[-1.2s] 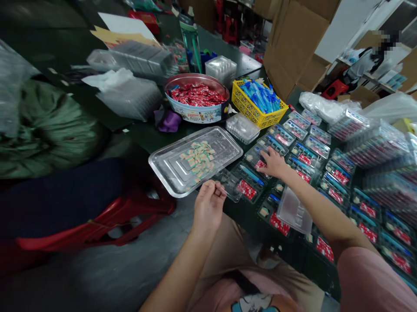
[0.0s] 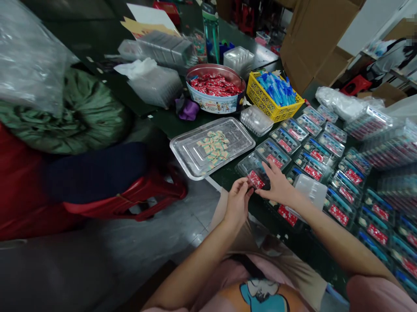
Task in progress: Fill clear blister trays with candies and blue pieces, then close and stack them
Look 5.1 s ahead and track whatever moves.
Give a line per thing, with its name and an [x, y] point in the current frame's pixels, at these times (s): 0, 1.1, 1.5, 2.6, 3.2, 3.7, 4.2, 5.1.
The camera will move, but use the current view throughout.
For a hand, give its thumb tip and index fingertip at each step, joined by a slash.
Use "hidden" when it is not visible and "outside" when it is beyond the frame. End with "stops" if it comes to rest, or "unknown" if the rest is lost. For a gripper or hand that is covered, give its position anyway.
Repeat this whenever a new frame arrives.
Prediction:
clear plastic blister lid: [253, 171] [257, 172] [257, 172] [253, 170] [256, 164] [185, 194] [153, 193] [155, 195]
left hand: [249, 182]/[247, 182] [249, 186]/[243, 176] [300, 198]/[291, 183] [244, 189]/[243, 182] [243, 178]/[240, 172] [179, 207]/[175, 205] [143, 207]/[142, 206] [143, 209]/[142, 208]
right hand: [256, 193]/[260, 162] [289, 189]/[297, 159] [308, 209]/[319, 189] [248, 190]/[261, 165] [252, 183]/[265, 160] [216, 219]/[212, 203] [236, 149]/[234, 150] [213, 165]/[212, 166]

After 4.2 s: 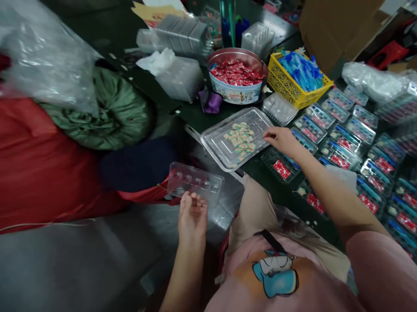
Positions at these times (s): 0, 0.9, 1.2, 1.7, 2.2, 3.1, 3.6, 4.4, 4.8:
clear plastic blister lid: [195, 183] [197, 185] [202, 184] [221, 173] [219, 171] [220, 171] [221, 172] [206, 174] [205, 174]
small cream and green candy: hidden hidden hidden hidden hidden [224, 126] [231, 133] [271, 152] [268, 155]
left hand: [190, 195]/[187, 194] [189, 196]/[186, 195] [195, 194]/[193, 194] [213, 180]/[211, 178] [215, 178]/[212, 176] [215, 178]/[213, 176] [214, 178]/[213, 175] [206, 183]/[205, 181] [207, 184]/[206, 182]
right hand: [264, 140]/[262, 140] [240, 156]/[239, 157] [236, 167]/[231, 165] [232, 168]/[232, 164] [230, 159]/[227, 157] [224, 128]/[223, 128] [234, 134]/[232, 133] [271, 155]/[274, 152] [268, 156]/[270, 155]

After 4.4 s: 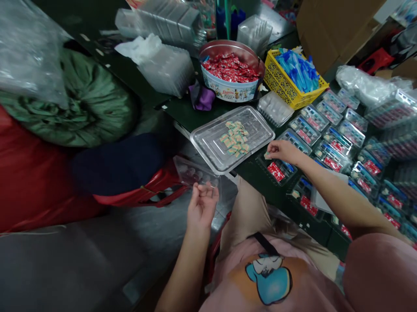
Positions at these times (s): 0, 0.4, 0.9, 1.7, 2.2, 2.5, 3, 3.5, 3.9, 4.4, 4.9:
clear plastic blister lid: [197, 176] [196, 176] [202, 177] [254, 173] [271, 161] [270, 161] [279, 160] stops
thick stack of clear lids: [329, 192] [329, 192] [329, 192] [329, 192] [329, 192] [329, 192] [334, 187] [331, 186] [330, 187] [335, 186] [333, 204]
left hand: [197, 187]/[195, 185] [198, 188]/[197, 187] [202, 187]/[202, 186] [248, 181]/[243, 178] [274, 169]/[260, 149] [273, 170]/[272, 157] [304, 177]/[305, 163] [303, 147]/[294, 131] [309, 149]/[303, 131] [327, 178]/[318, 169] [331, 201]/[332, 198]
right hand: [267, 158]/[270, 154] [263, 158]/[265, 157] [266, 156]/[266, 158] [281, 155]/[274, 151] [289, 162]/[286, 153] [286, 162]/[281, 158] [331, 166]/[332, 155] [340, 184]/[343, 173] [333, 182]/[345, 170] [341, 182]/[350, 171] [350, 198]/[343, 180]

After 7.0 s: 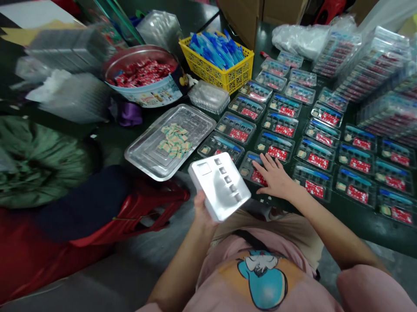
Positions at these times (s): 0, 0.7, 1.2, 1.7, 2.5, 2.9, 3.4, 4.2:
thick stack of clear lids: [220, 185] [214, 203] [215, 197] [223, 159] [245, 170] [247, 170] [250, 166] [248, 167]
clear plastic blister lid: hidden [228, 205] [251, 191] [272, 145] stops
left hand: [199, 189]/[219, 173] [219, 219]/[222, 196] [214, 207]/[221, 189] [219, 164]/[226, 150] [257, 176]/[249, 159] [262, 176]/[252, 155] [263, 166]/[256, 150] [258, 165]/[253, 148]
right hand: [258, 190]/[254, 161] [223, 239]/[226, 187] [256, 215]/[249, 168] [275, 159]/[272, 139] [254, 191]/[252, 149] [259, 186]/[257, 146] [265, 175]/[261, 140] [259, 174]/[258, 142]

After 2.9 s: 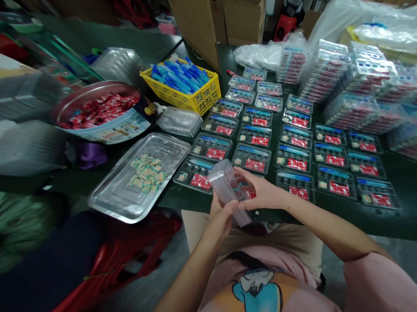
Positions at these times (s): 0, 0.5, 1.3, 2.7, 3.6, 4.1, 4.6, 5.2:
thick stack of clear lids: [227, 192] [230, 187] [229, 188] [206, 156] stops
thin stack of clear lids: hidden [240, 183] [235, 184] [237, 163] [243, 186] [291, 170] [313, 174] [318, 174]
clear plastic blister lid: hidden hidden hidden hidden [238, 186] [240, 140] [261, 121] [259, 137]
left hand: [237, 199]/[229, 177] [238, 188]/[232, 170] [233, 188]/[228, 169] [204, 161]/[197, 151] [240, 186]/[237, 188] [230, 146]/[223, 153] [254, 128]/[254, 129] [255, 143]/[255, 140]
right hand: [236, 211]/[231, 167] [241, 197]/[235, 160] [235, 197]/[232, 162] [238, 170]/[233, 149] [244, 196]/[236, 167] [302, 175]/[285, 160] [330, 179]/[306, 161] [336, 179]/[312, 161]

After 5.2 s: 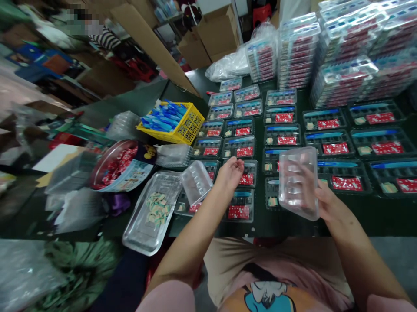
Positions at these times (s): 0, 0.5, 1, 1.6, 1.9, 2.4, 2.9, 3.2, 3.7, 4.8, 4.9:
thin stack of clear lids: [298, 182] [303, 181] [304, 181] [297, 190] [285, 221] [273, 241] [280, 242] [281, 240] [341, 216] [350, 210] [357, 211]
clear plastic blister lid: hidden hidden hidden hidden [281, 220] [268, 240] [275, 241] [277, 239] [279, 203] [290, 192] [289, 191]
left hand: [236, 159]/[236, 156] [254, 146]/[253, 138] [251, 146]/[244, 136] [284, 175]/[275, 153] [285, 230]/[281, 223] [272, 250]/[270, 245] [280, 250]/[277, 246] [284, 247]/[281, 244] [257, 207]/[253, 210] [305, 217]/[307, 193] [303, 212]/[306, 192]
right hand: [314, 188]/[293, 166] [320, 188]/[297, 166] [323, 188]/[299, 166] [300, 204]/[298, 168] [281, 239]/[288, 191] [273, 256]/[268, 208] [281, 260]/[274, 208] [284, 257]/[275, 208] [367, 228]/[335, 194] [375, 222]/[348, 189] [384, 223]/[356, 190]

